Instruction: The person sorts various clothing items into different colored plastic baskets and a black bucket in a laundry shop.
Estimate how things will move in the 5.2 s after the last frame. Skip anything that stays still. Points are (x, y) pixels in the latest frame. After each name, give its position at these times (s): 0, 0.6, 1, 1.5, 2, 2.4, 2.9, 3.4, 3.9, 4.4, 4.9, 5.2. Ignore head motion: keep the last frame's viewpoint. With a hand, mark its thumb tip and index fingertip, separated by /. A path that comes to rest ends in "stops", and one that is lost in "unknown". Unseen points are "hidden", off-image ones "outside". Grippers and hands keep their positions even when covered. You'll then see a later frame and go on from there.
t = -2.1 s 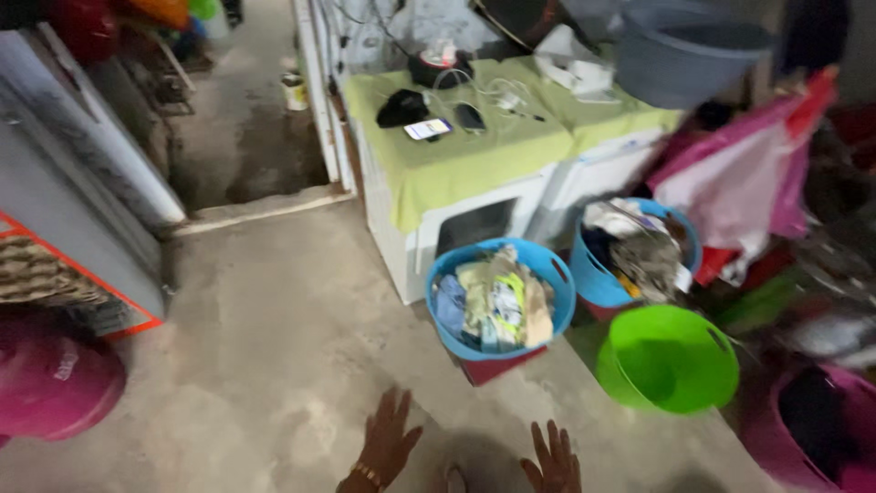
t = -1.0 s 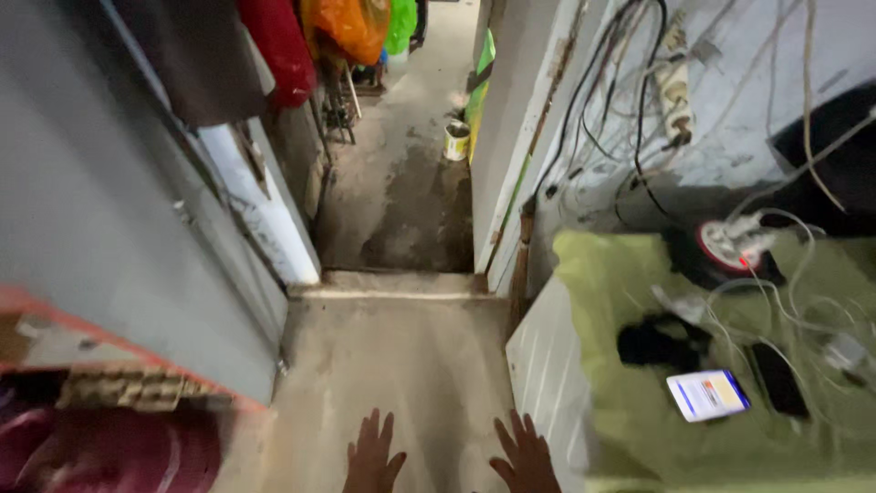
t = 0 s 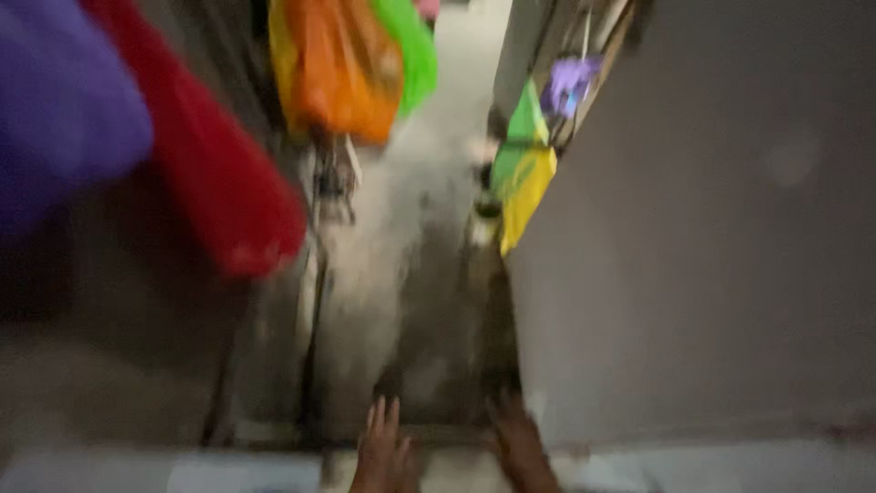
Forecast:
left hand: (408, 438)/(394, 402) (405, 235)/(398, 208) (435, 141)/(430, 120) (448, 43)/(445, 27) (448, 23)/(443, 12) (440, 0)/outside outside outside outside outside outside outside
right hand: (485, 435)/(488, 400) (478, 255)/(485, 232) (474, 137)/(479, 120) (471, 54)/(479, 42) (479, 24)/(482, 17) outside outside outside outside outside outside outside

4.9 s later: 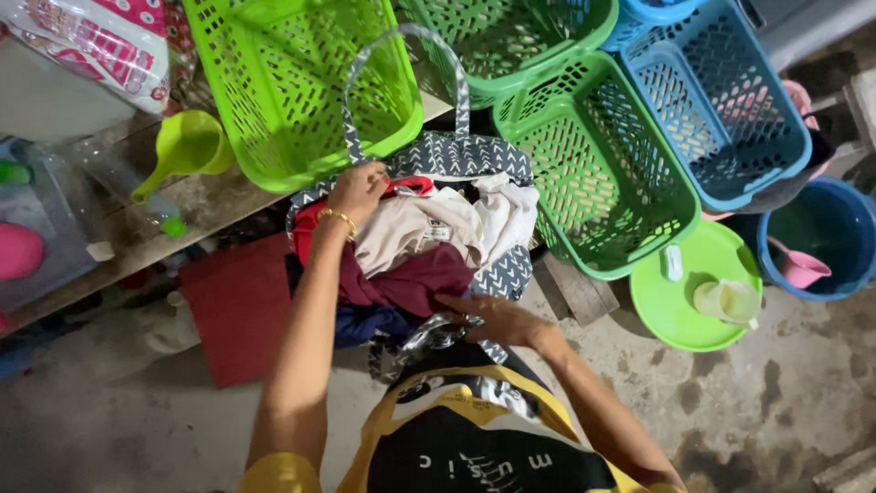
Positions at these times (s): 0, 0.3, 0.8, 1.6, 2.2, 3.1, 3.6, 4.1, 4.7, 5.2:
maroon garment: (408, 283) (408, 283) (408, 283) (408, 283) (408, 283) (395, 292) (427, 260) (402, 221) (486, 148) (480, 131)
beige garment: (418, 229) (418, 229) (418, 229) (418, 229) (418, 229) (413, 228) (419, 258) stops
left hand: (383, 183)/(382, 174) (372, 159)/(363, 138) (402, 154)/(399, 131) (427, 148)/(418, 118) (397, 264)/(376, 215) (377, 233)/(360, 195) (369, 276)/(370, 251) (379, 206)/(377, 190) (440, 188)/(436, 161) (470, 196)/(447, 122)
right hand: (455, 336)/(435, 305) (481, 216)/(481, 189) (510, 100)/(511, 105) (498, 121)/(501, 109) (423, 268)/(426, 233) (419, 310)/(427, 284) (453, 234)/(450, 223) (388, 237)/(410, 194) (513, 138)/(516, 97) (496, 146)/(502, 126)

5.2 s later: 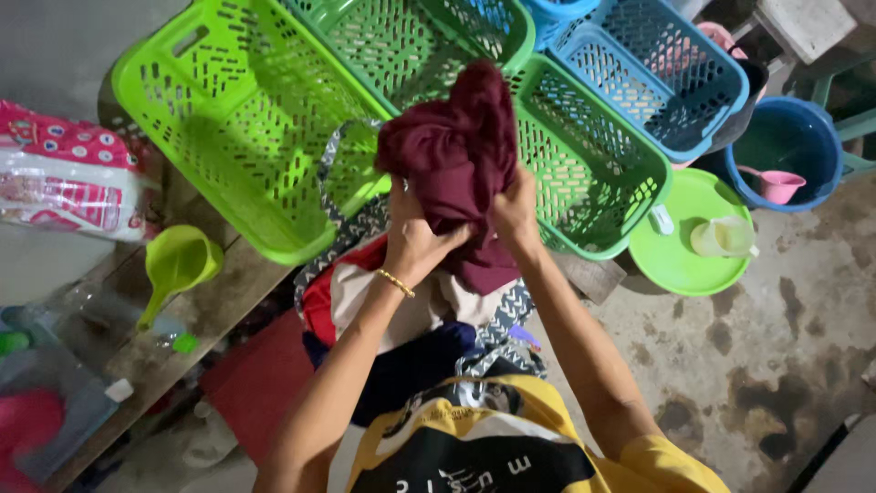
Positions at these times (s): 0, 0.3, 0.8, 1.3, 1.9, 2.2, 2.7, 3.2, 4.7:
maroon garment: (454, 164) (484, 33) outside (381, 66) stops
beige garment: (411, 301) (411, 301) (411, 301) (438, 277) (443, 251) (426, 250) stops
purple tag with red loop: (521, 336) (521, 336) (521, 336) (521, 336) (520, 330) (511, 257) (457, 247) (449, 262) (451, 263)
left hand: (466, 228)/(424, 169) (432, 108)/(431, 83) (402, 52)/(385, 20) (407, 288)/(383, 239) (457, 298)/(462, 282) (483, 330)/(476, 309) (437, 324)/(432, 315) (422, 307)/(423, 304) (442, 299)/(441, 302)
right hand: (475, 175)/(474, 155) (504, 52)/(527, 3) (474, 37)/outside (478, 221)/(468, 207) (515, 338)/(515, 332) (500, 285)/(495, 278) (447, 267)/(443, 272) (451, 300)/(453, 291) (449, 277)/(449, 282)

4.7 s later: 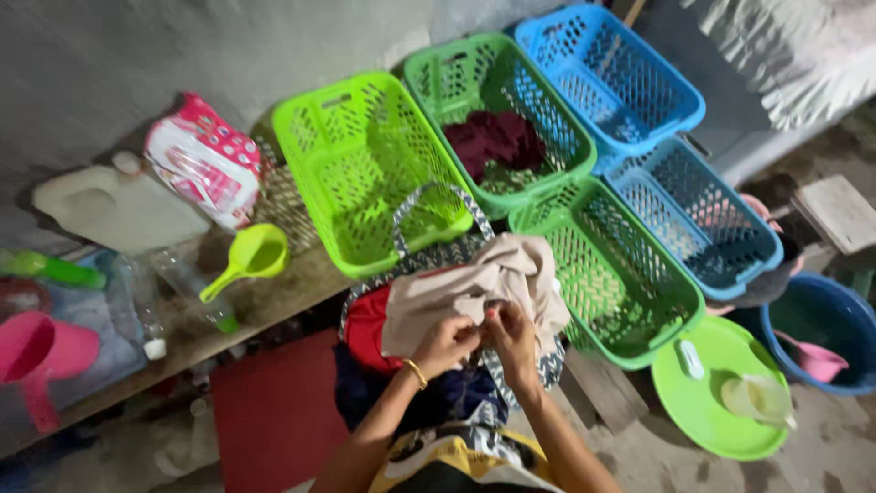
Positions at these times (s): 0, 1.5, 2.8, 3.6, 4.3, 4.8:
purple tag with red loop: (490, 311) outside outside outside outside hidden
left hand: (478, 332)/(476, 337) outside outside outside outside (454, 113)/(466, 87)
right hand: (490, 312)/(489, 318) outside (661, 77)/(669, 71) (638, 43)/(645, 45) outside outside

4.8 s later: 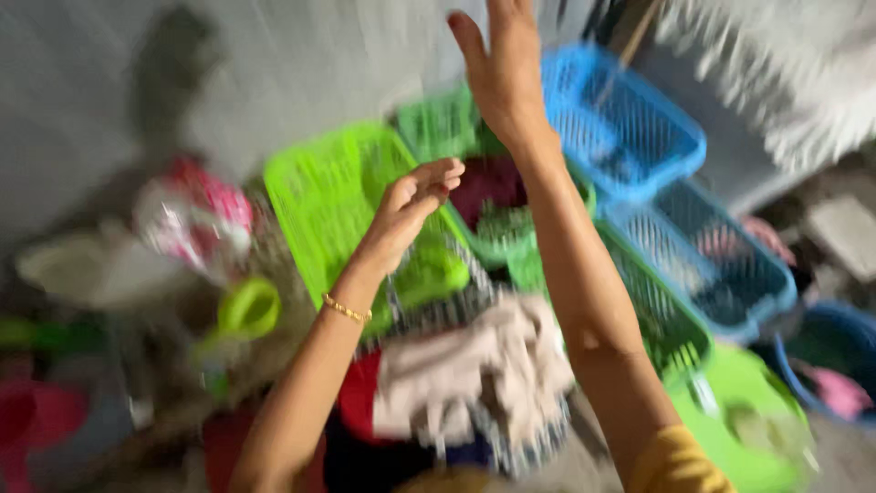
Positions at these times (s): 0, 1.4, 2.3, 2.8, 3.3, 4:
beige garment: (472, 367) (462, 326) (491, 335) (507, 329) (459, 341) (459, 344)
left hand: (441, 194)/(455, 165) (412, 275)/(423, 261) (448, 394)/(433, 361) (495, 342)/(492, 334) (393, 304)/(409, 300) (349, 304)/(360, 299)
right hand: (460, 20)/outside (528, 354)/(517, 336) (585, 313)/(582, 316) (501, 343)/(496, 331) (521, 325)/(519, 303) (505, 359)/(505, 346)

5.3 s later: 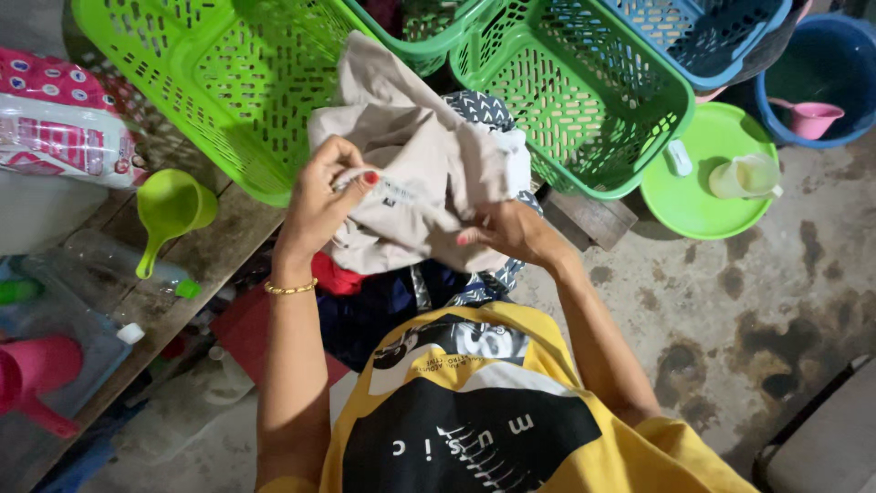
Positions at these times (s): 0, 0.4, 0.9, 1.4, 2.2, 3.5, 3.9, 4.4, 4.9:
beige garment: (408, 171) (409, 173) (410, 172) (415, 172) (406, 152) (444, 123) (426, 154) (403, 166) (473, 209)
left hand: (377, 175)/(361, 170) (371, 175)/(360, 167) (336, 164)/(324, 152) (351, 170)/(346, 152) (376, 160)/(378, 141) (429, 171)/(431, 147) (371, 173)/(413, 167) (414, 198)/(424, 186) (492, 247)/(497, 238)
right hand: (464, 221)/(468, 208) (421, 220)/(407, 213) (498, 181)/(499, 173) (511, 158)/(509, 159) (451, 152)/(448, 110) (454, 179)/(482, 127) (474, 196)/(471, 164) (420, 240)/(460, 160) (481, 267)/(506, 231)

